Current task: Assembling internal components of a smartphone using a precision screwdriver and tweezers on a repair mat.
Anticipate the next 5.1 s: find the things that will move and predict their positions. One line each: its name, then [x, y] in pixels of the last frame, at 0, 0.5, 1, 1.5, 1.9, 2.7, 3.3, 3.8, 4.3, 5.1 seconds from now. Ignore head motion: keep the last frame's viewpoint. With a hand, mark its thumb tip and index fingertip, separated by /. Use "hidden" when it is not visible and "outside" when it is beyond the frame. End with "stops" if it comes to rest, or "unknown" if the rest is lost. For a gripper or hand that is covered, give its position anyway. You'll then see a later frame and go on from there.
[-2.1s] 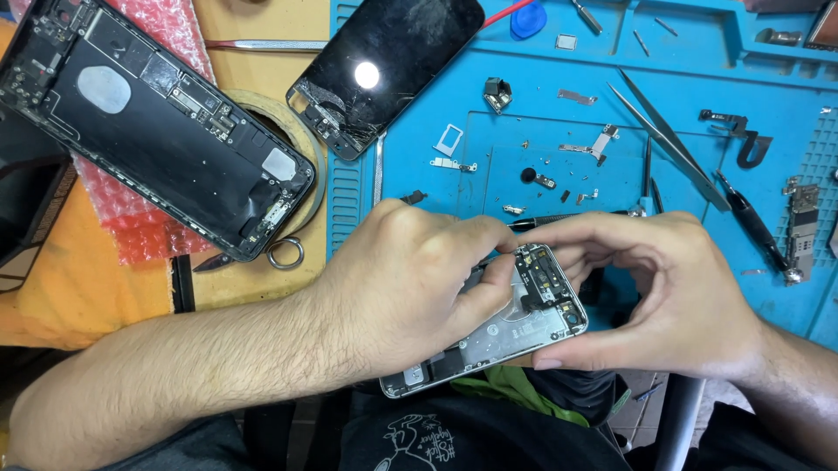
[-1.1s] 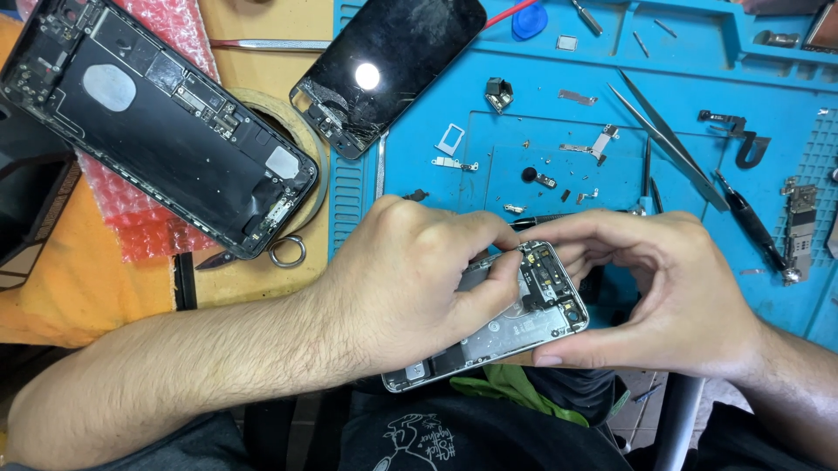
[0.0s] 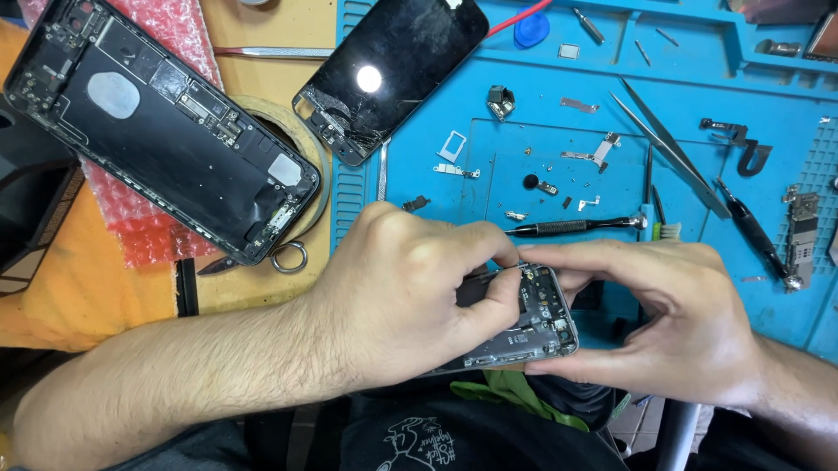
silver phone housing: [491, 327] [501, 343] [506, 361] [512, 362] [511, 365] [509, 369] [499, 353] [475, 275] [473, 239] [463, 227]
left hand: [501, 267]/[499, 268] [501, 279]/[506, 281] [508, 295]/[508, 302] [505, 294]/[505, 287] [506, 300]/[503, 298] [505, 302]/[486, 303] [498, 281]/[486, 277] [475, 172]/[483, 165] [444, 141]/[464, 122] [451, 121]/[458, 108]
right hand: [528, 377]/[531, 250] [545, 402]/[527, 261] [569, 387]/[527, 251] [574, 362]/[530, 241] [574, 368]/[531, 245] [578, 369]/[533, 248] [817, 260]/[658, 188] [684, 107]/[715, 73] [613, 138]/[609, 112] [597, 244]/[626, 213]

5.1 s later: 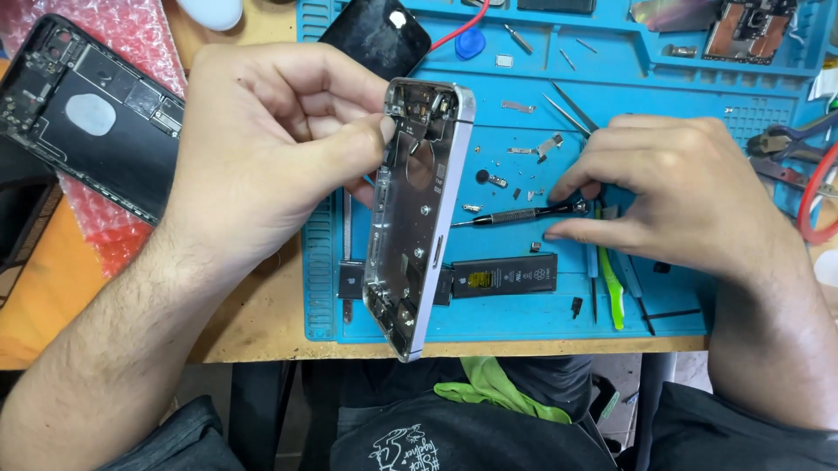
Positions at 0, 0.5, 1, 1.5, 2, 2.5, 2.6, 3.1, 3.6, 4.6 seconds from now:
silver phone housing: [416, 217] [415, 218] [385, 167] [353, 133] [345, 120] [347, 130] [357, 135] [410, 174] [430, 228] [440, 262]
black precision screwdriver: [521, 215] [522, 239] [527, 231] stops
bent metal bracket: [543, 147] [543, 147] [544, 147] [566, 155] [594, 130] [611, 114] [595, 129] [552, 186] [567, 169] [563, 166]
left hand: [398, 127]/[402, 117] [398, 129]/[406, 115] [349, 76]/[342, 66] [316, 45]/[322, 58] [320, 40]/[333, 30] [347, 51]/[361, 34] [350, 55]/[363, 41] [375, 91]/[379, 79] [424, 147]/[428, 137] [423, 191]/[433, 177]
right hand: [544, 232]/[566, 204] [554, 245]/[579, 238] [556, 140]/[557, 133] [577, 156]/[570, 150] [606, 133]/[607, 129] [630, 106]/[631, 113] [618, 122]/[616, 126] [555, 177]/[570, 178] [579, 157]/[575, 156] [573, 155]/[553, 153]

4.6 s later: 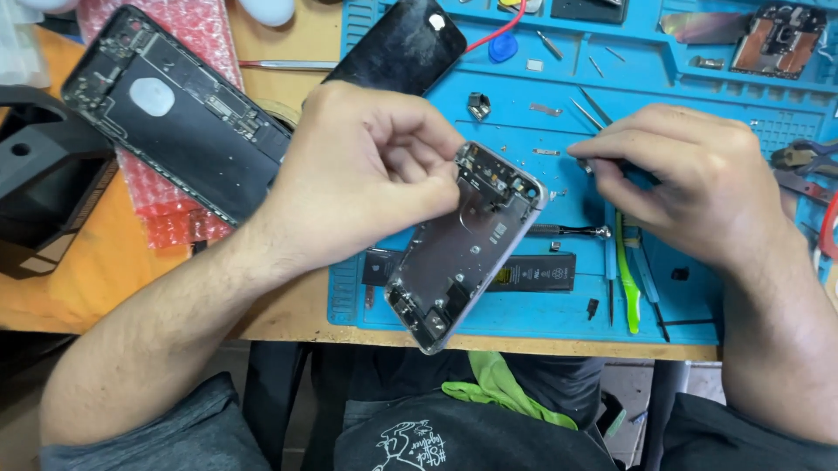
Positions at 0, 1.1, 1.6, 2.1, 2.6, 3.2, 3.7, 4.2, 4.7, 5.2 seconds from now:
silver phone housing: [465, 246] [422, 220] [422, 257] [422, 257] [430, 263] [452, 267] [456, 283] [464, 330] [448, 359] [441, 337]
black precision screwdriver: [553, 230] [543, 216] [540, 197] stops
bent metal bracket: [585, 166] [574, 152] stops
small flat metal strip: hidden hidden hidden hidden [694, 256] hidden hidden [509, 242] stops
left hand: [452, 178]/[463, 165] [439, 133]/[440, 120] [432, 183]/[446, 157] [446, 180]/[445, 160] [449, 193]/[457, 169] [459, 202]/[477, 189] [464, 219]/[474, 212] [472, 271]/[481, 271] [463, 299]/[434, 300] [471, 302]/[472, 306]
right hand: [595, 155]/[576, 151] [580, 206]/[590, 205] [734, 238]/[752, 241] [738, 257]/[750, 264] [737, 251]/[756, 268] [723, 271]/[723, 282] [545, 252]/[535, 249] [546, 278]/[560, 222] [507, 305]/[508, 295] [528, 319]/[510, 304]

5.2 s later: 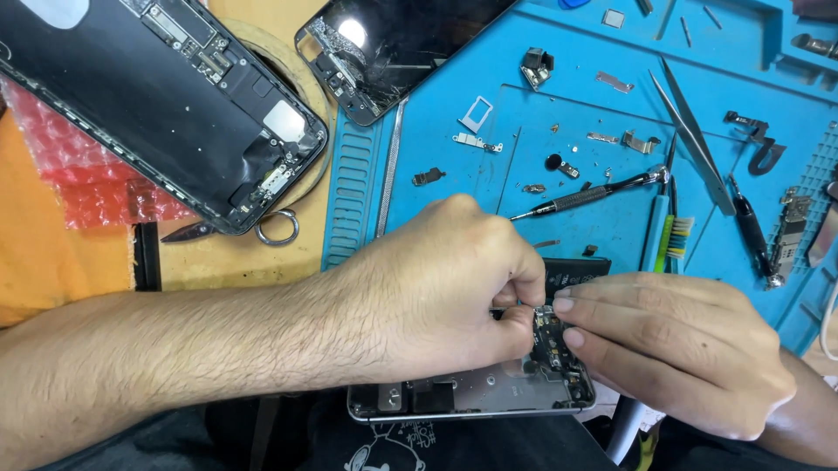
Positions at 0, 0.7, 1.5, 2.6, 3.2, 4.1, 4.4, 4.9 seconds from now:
silver phone housing: [474, 369] [480, 378] [499, 370] [504, 359] [500, 356] [519, 364] [534, 337] [558, 306]
left hand: [512, 326]/[512, 331] [503, 319]/[490, 345] [536, 321]/[529, 342] [505, 300]/[489, 322] [504, 302]/[485, 314] [541, 296]/[493, 340] [596, 307]/[476, 343] [578, 386]/[564, 291]
right hand: [589, 361]/[565, 338] [575, 359]/[546, 327] [599, 356]/[568, 321] [611, 350]/[578, 313] [609, 356]/[577, 309] [635, 398]/[585, 309] [659, 344]/[607, 291] [690, 321]/[637, 265]

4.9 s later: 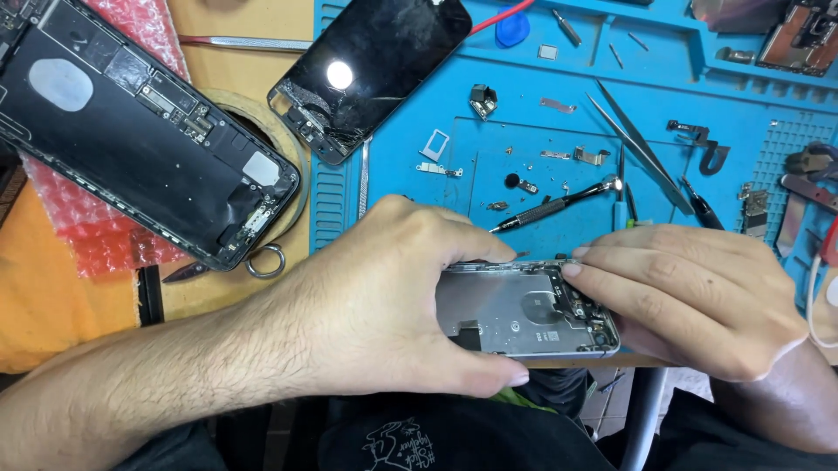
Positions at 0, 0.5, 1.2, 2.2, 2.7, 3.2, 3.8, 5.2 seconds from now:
silver phone housing: [504, 310] [501, 311] [508, 302] [504, 291] [503, 272] [505, 266] [491, 305] [512, 302]
small flat metal strip: [522, 254] hidden hidden hidden hidden hidden [588, 228] hidden
left hand: [524, 381]/[516, 297] [518, 390]/[512, 277] [521, 373]/[506, 281] [517, 360]/[513, 249] [521, 344]/[506, 234] [523, 337]/[513, 218] [516, 370]/[512, 252] [523, 368]/[536, 260]
right hand: [608, 312]/[571, 268] [601, 311]/[565, 264] [607, 261]/[618, 221] [566, 255]/[559, 258] [528, 281]/[557, 253] [594, 238]/[616, 235] [597, 233]/[593, 191] [581, 250]/[576, 246]

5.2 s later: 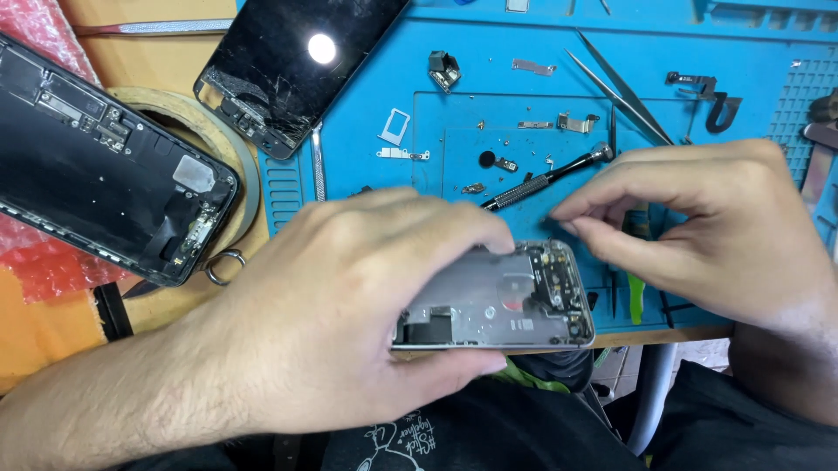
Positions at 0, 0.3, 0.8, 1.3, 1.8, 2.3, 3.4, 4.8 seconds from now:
silver phone housing: [478, 297] [479, 231] [464, 183] [450, 160] [426, 121] [426, 125] [413, 90] [424, 93]
black precision screwdriver: [543, 179] [543, 179] [537, 193] [537, 198] [665, 161] [701, 89] [735, 49] [690, 71]
left hand: [494, 368]/[501, 249] [495, 300]/[478, 141] [493, 254]/[441, 89] [483, 240]/[414, 71] [463, 201]/[357, 13] [463, 204]/[365, 23] [460, 153]/outside [465, 160]/outside
right hand: [564, 228]/[559, 223] [571, 229]/[591, 219] [558, 188]/[599, 163] [556, 192]/[571, 176] [682, 171]/[713, 140] [757, 75]/[774, 44] [712, 54]/outside [672, 64]/[802, 47]

